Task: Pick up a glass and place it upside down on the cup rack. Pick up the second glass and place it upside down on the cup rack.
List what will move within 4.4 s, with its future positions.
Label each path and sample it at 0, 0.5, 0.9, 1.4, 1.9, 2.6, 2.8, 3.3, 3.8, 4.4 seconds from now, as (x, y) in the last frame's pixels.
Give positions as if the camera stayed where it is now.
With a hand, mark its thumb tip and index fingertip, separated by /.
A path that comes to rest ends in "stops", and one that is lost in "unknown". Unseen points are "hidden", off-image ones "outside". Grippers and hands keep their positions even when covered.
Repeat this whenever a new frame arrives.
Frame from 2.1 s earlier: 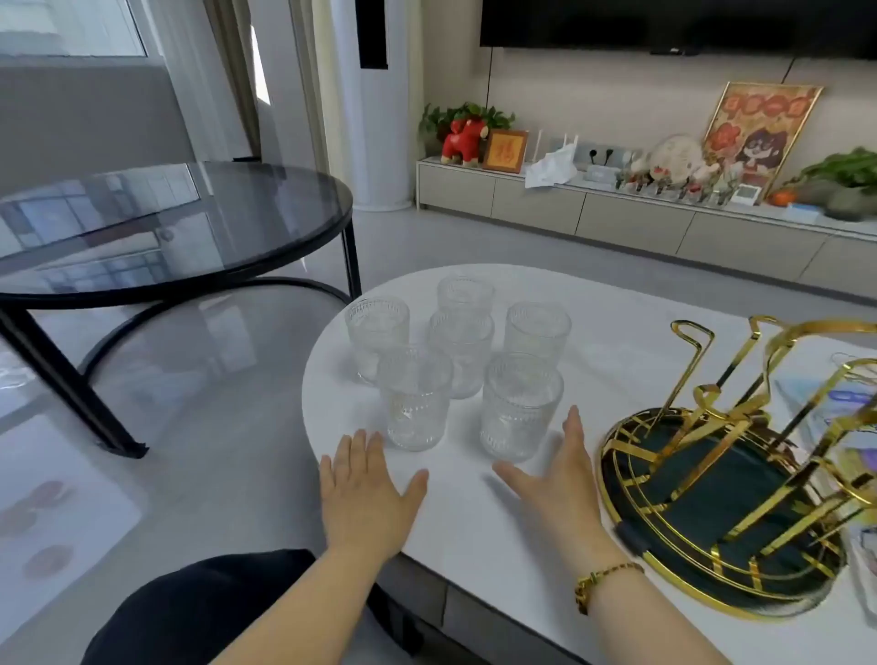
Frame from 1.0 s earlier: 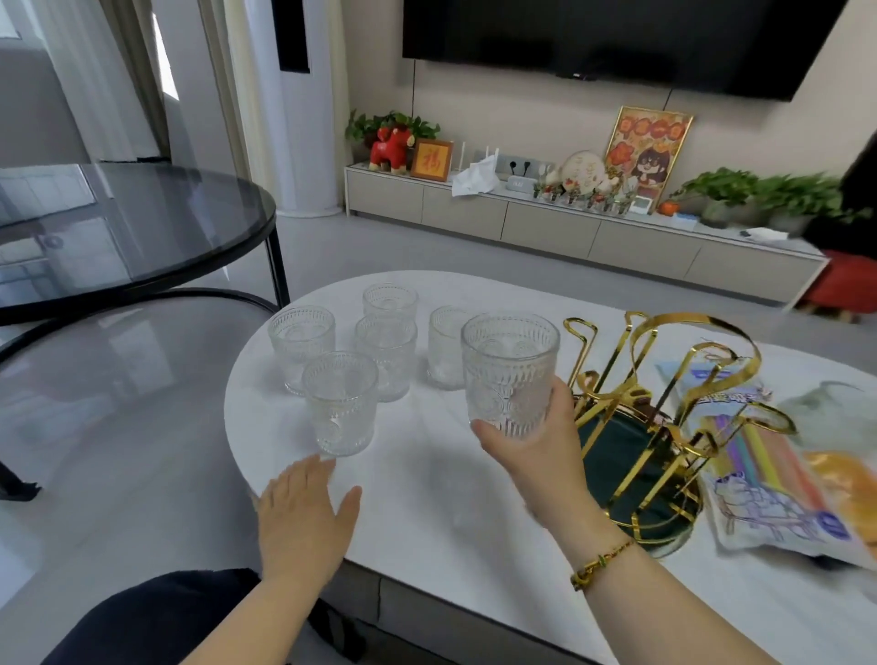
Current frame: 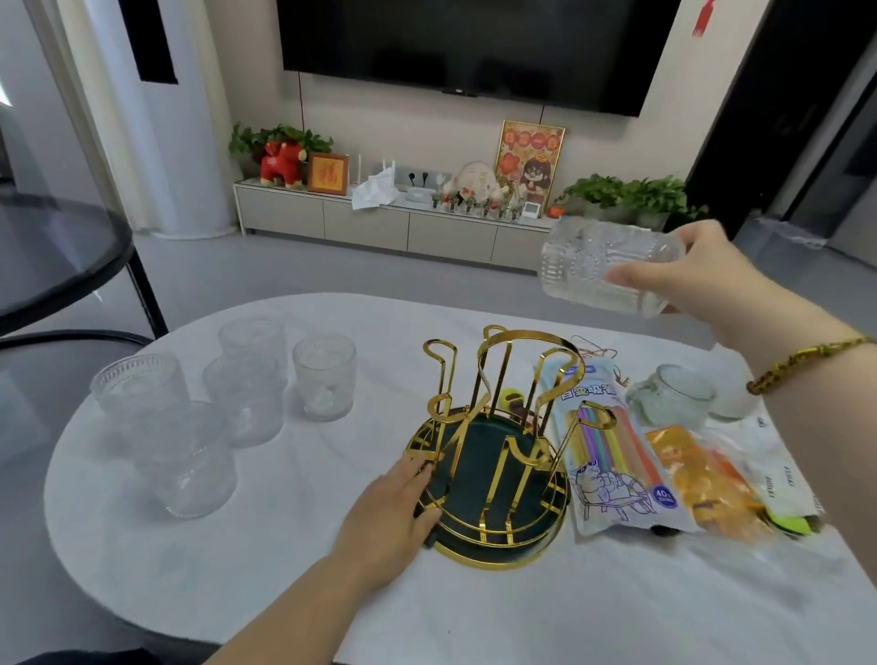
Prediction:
clear embossed glass: (607, 266) (586, 333) (555, 371) (551, 381) stops
clear embossed glass: (186, 459) (186, 459) (186, 459) (186, 459) (186, 459) (186, 459) (186, 459) (190, 458) (392, 397) (772, 391)
left hand: (441, 497)/(433, 447) (442, 494)/(431, 446) (441, 492)/(432, 444) (439, 491)/(433, 444) (440, 492)/(432, 445) (183, 582)/(144, 527) (132, 625)/(146, 530) (134, 624)/(150, 529) (246, 549)/(215, 499) (466, 507)/(444, 458)
right hand: (600, 263)/(659, 228) (571, 322)/(588, 269) (541, 374)/(546, 314) (539, 380)/(538, 322) (577, 366)/(585, 309) (224, 487)/(260, 430) (174, 510)/(231, 437) (154, 511)/(210, 441) (354, 470)/(392, 382) (753, 424)/(792, 366)

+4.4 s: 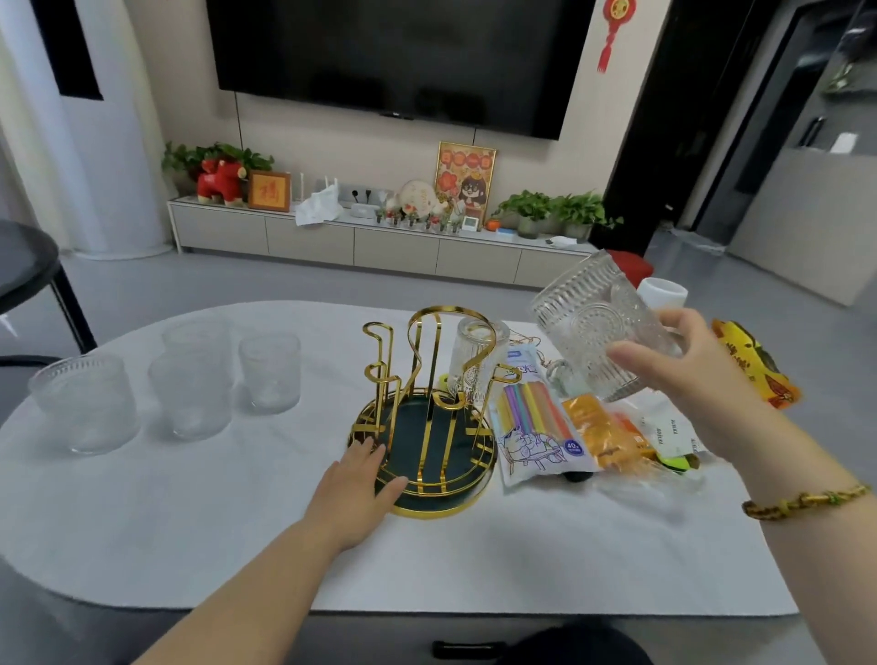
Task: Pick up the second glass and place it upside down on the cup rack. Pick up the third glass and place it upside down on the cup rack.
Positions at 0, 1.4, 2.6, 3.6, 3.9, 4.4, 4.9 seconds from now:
clear embossed glass: (603, 326) (497, 403) (505, 404) stops
clear embossed glass: (271, 370) (271, 370) (271, 370) (282, 307) (307, 270) (439, 261) (417, 326)
left hand: (403, 467)/(384, 431) (392, 478)/(378, 430) (164, 504)/(149, 494) (166, 508)/(153, 478) (304, 493)/(302, 444) (372, 469)/(375, 430) (353, 467)/(379, 430)
right hand: (593, 351)/(625, 314) (480, 403)/(487, 342) (239, 417)/(297, 371) (246, 341)/(304, 307) (293, 292)/(347, 238) (421, 265)/(449, 215) (405, 327)/(413, 285)

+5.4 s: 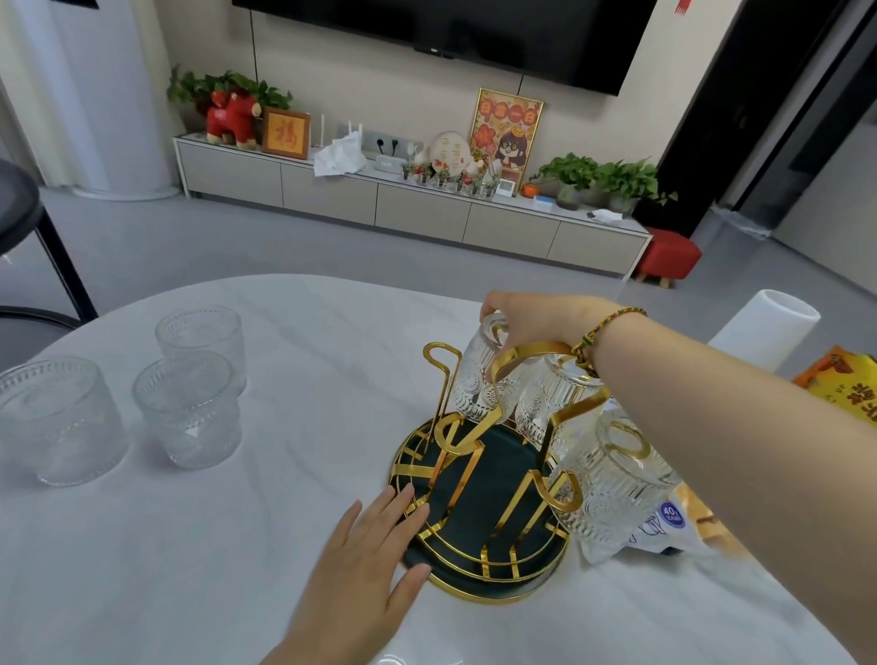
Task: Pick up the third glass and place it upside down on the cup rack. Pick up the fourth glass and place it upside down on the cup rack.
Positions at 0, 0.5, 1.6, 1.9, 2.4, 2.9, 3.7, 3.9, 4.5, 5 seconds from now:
clear embossed glass: (190, 410) (190, 410) (196, 400) (196, 393) (286, 358) (452, 318) (422, 393) (419, 395) (421, 393) (424, 386)
left hand: (421, 524)/(425, 565) (422, 619)/(415, 483) (147, 586)/(149, 596) (145, 588)/(144, 598) (344, 608)/(348, 617) (428, 597)/(427, 503) (423, 571)/(428, 504) (424, 575)/(428, 504) (417, 578)/(426, 508) (73, 664)/(158, 519)
right hand: (478, 380)/(476, 319) (481, 326)/(494, 263) (152, 448)/(226, 392) (157, 443)/(215, 385) (316, 415)/(317, 282) (491, 283)/(406, 268) (456, 404)/(396, 312) (438, 409)/(400, 309) (434, 401)/(404, 302) (250, 398)/(262, 331)

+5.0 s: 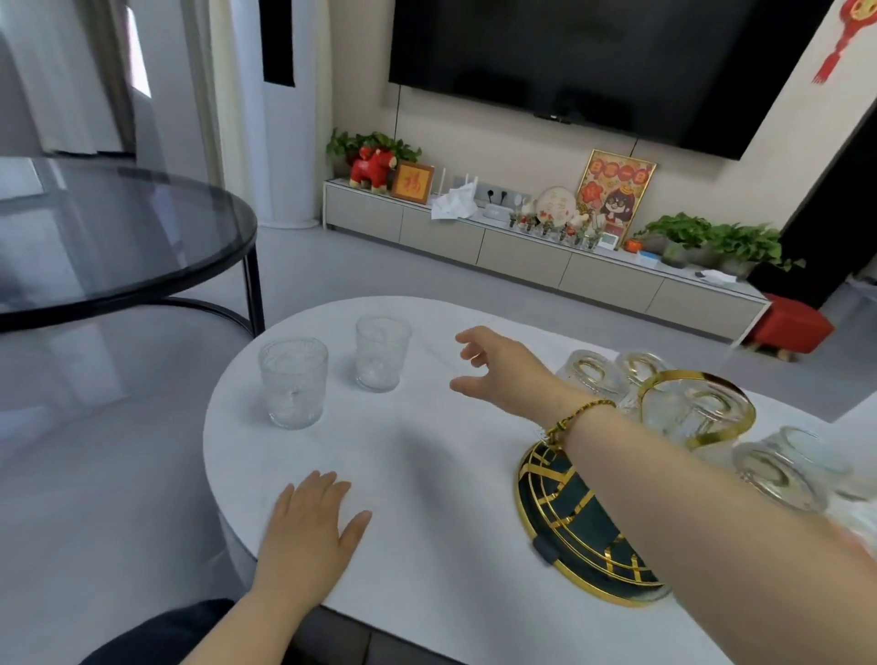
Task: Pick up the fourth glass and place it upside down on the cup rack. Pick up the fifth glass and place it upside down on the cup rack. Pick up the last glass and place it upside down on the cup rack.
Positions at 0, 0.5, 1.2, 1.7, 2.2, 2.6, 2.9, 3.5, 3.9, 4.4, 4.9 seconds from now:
clear embossed glass: (381, 352) (381, 352) (414, 376) (694, 459) (691, 413) (621, 431) (601, 447) (581, 463) (589, 466) stops
left hand: (352, 525)/(350, 465) (363, 516)/(339, 523) (352, 505)/(341, 474) (470, 540)/(471, 490) (544, 573)/(552, 512) (547, 576)/(555, 516) (546, 577)/(556, 516) (550, 585)/(551, 519) (530, 572)/(532, 513) (350, 510)/(327, 470) (334, 530)/(324, 521)
right hand: (445, 381)/(452, 335) (357, 378)/(414, 351) (390, 402)/(418, 375) (697, 509)/(734, 393) (695, 441)/(693, 326) (615, 451)/(612, 349) (593, 466)/(585, 369) (583, 482)/(574, 388) (586, 449)/(585, 376) (365, 440)/(395, 393) (265, 408)/(317, 367)

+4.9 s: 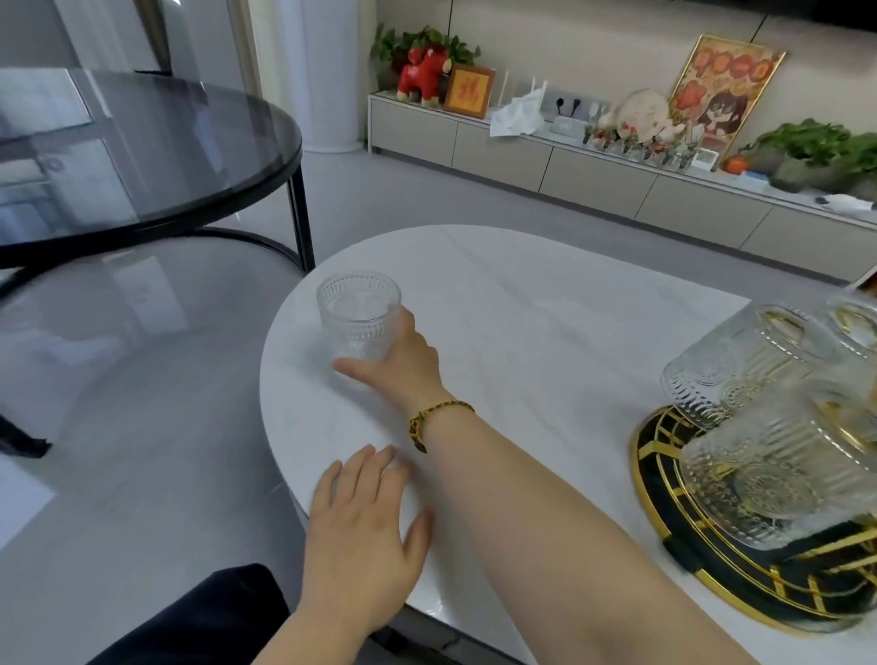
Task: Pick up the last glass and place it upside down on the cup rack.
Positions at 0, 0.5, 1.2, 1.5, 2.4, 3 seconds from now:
clear embossed glass: (360, 319) (485, 334) hidden outside outside outside
left hand: (421, 513)/(404, 495) (437, 517)/(409, 461) (681, 592)/(671, 508) (691, 588)/(686, 510) (703, 601)/(704, 523) (700, 600)/(701, 523)
right hand: (330, 360)/(386, 310) (440, 359)/(495, 321) unknown

